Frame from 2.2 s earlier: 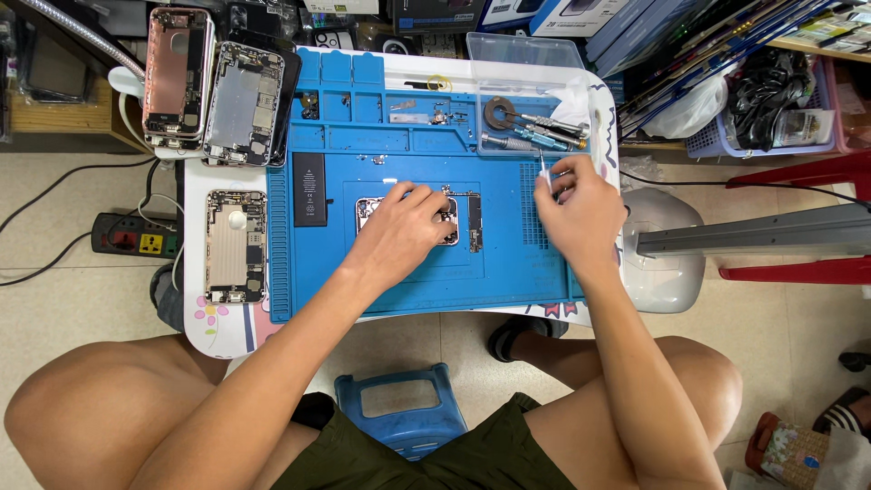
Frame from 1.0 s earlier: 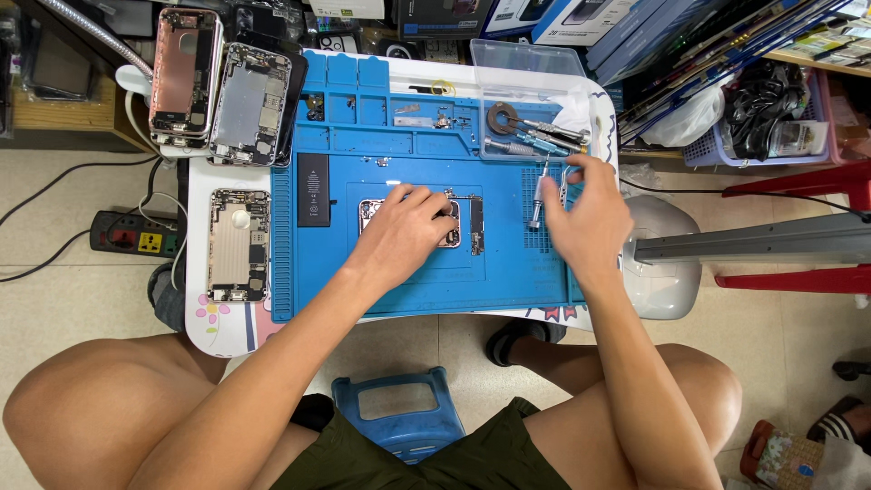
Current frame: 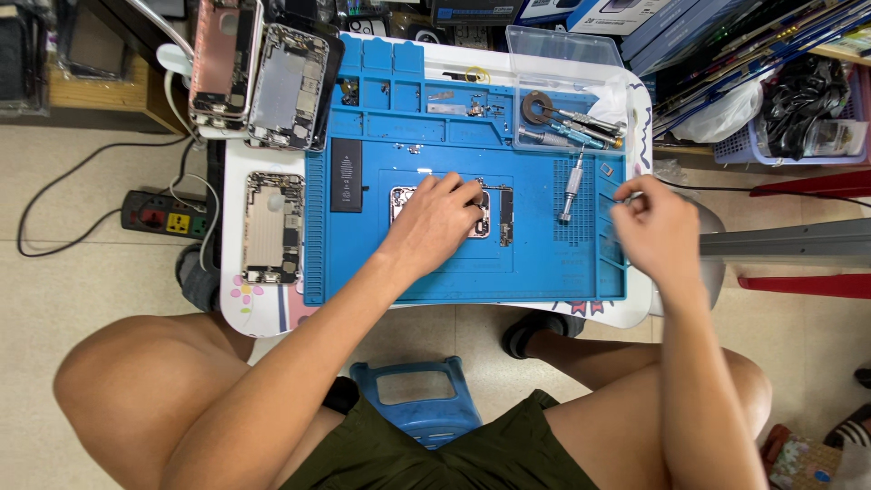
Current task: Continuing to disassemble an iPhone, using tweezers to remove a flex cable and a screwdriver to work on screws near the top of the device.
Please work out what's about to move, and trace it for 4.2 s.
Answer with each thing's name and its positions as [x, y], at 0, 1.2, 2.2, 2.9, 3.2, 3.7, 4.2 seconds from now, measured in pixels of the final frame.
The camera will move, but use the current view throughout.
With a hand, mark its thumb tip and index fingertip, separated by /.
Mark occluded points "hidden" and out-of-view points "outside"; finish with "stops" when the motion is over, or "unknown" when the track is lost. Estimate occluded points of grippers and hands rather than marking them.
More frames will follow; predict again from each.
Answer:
curved metal tweezers: [631, 199] [531, 236] [531, 233] [550, 238] [558, 270] [556, 317] [560, 317]
left hand: [470, 218]/[469, 222] [473, 218]/[472, 223] [472, 221]/[474, 225] [480, 237]/[477, 241] [476, 250]/[479, 250] [484, 281]/[486, 272] [486, 282]/[488, 272]
right hand: [622, 211]/[617, 202] [506, 220]/[507, 222] [511, 219]/[507, 222] [524, 231]/[515, 235] [528, 256]/[528, 255] [509, 299]/[514, 295] [515, 300]/[517, 302]

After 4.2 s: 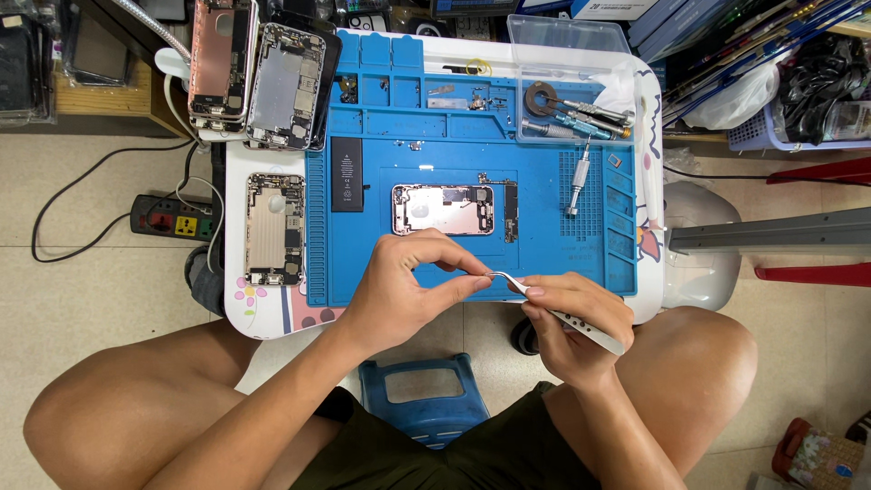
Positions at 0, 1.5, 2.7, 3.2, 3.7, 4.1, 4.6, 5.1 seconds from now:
silver precision screwdriver: [580, 177] [580, 177] [580, 177] [580, 177] [581, 172] [588, 181] [538, 192] [531, 193]
curved metal tweezers: [566, 316] [491, 274] [575, 257] [604, 222] [602, 211] [600, 202] [598, 191] [598, 191]
left hand: [489, 281]/[490, 270] [443, 240]/[445, 230] [457, 248]/[458, 238] [472, 210]/[481, 195] [476, 199]/[485, 199] [471, 198]/[477, 201] [466, 196]/[467, 205] [469, 203]/[467, 204]
right hand: [519, 299]/[521, 301] [471, 263]/[470, 261] [550, 236]/[549, 233] [591, 234]/[600, 214] [567, 186]/[589, 155] [573, 174]/[567, 156] [526, 185]/[522, 188] [521, 183]/[515, 186]

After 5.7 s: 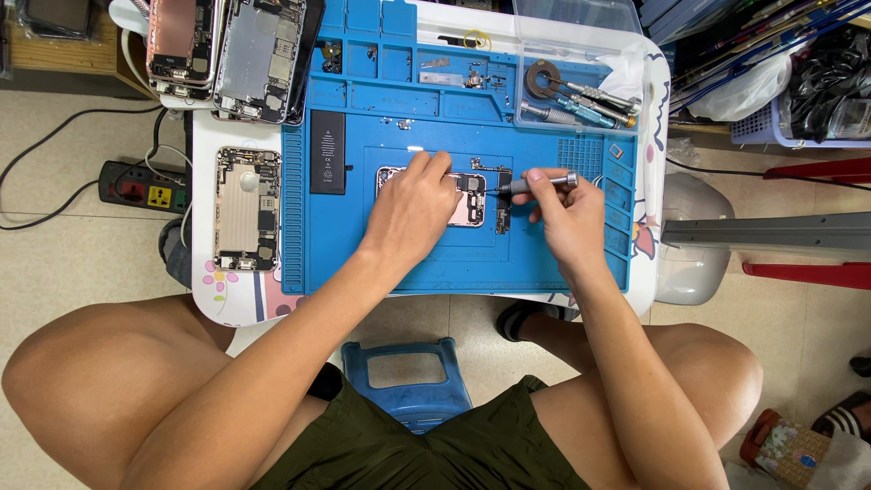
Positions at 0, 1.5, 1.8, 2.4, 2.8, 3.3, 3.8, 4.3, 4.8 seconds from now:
left hand: [449, 198]/[441, 193] [466, 210]/[461, 189] [462, 197]/[457, 188] [463, 197]/[463, 184] [467, 195]/[467, 193] [460, 191]/[460, 195] [458, 187]/[456, 197] [468, 190]/[464, 189] [467, 190]/[459, 194]

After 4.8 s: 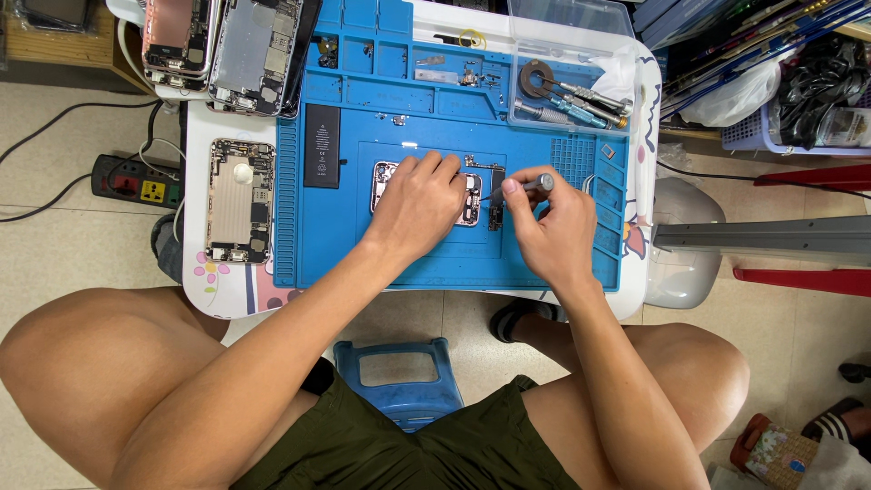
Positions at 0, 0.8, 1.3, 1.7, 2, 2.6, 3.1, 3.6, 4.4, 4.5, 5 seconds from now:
silver precision screwdriver: [521, 189] [512, 198] [512, 197] [507, 200] [490, 198] [492, 196] [495, 197] [493, 199] [502, 199] stops
left hand: [460, 184]/[453, 188] [460, 192]/[458, 187] [456, 190]/[456, 188] [458, 202]/[462, 188] [455, 232]/[459, 192] [455, 224]/[459, 186] stops
right hand: [512, 177]/[508, 184] [500, 185]/[498, 189] [502, 187]/[500, 191] [492, 190]/[504, 187] [498, 178]/[493, 169] [490, 191]/[491, 176] [505, 187]/[496, 171] [504, 189]/[495, 169] [496, 211]/[491, 188] [497, 210]/[491, 189] [501, 210]/[500, 191]

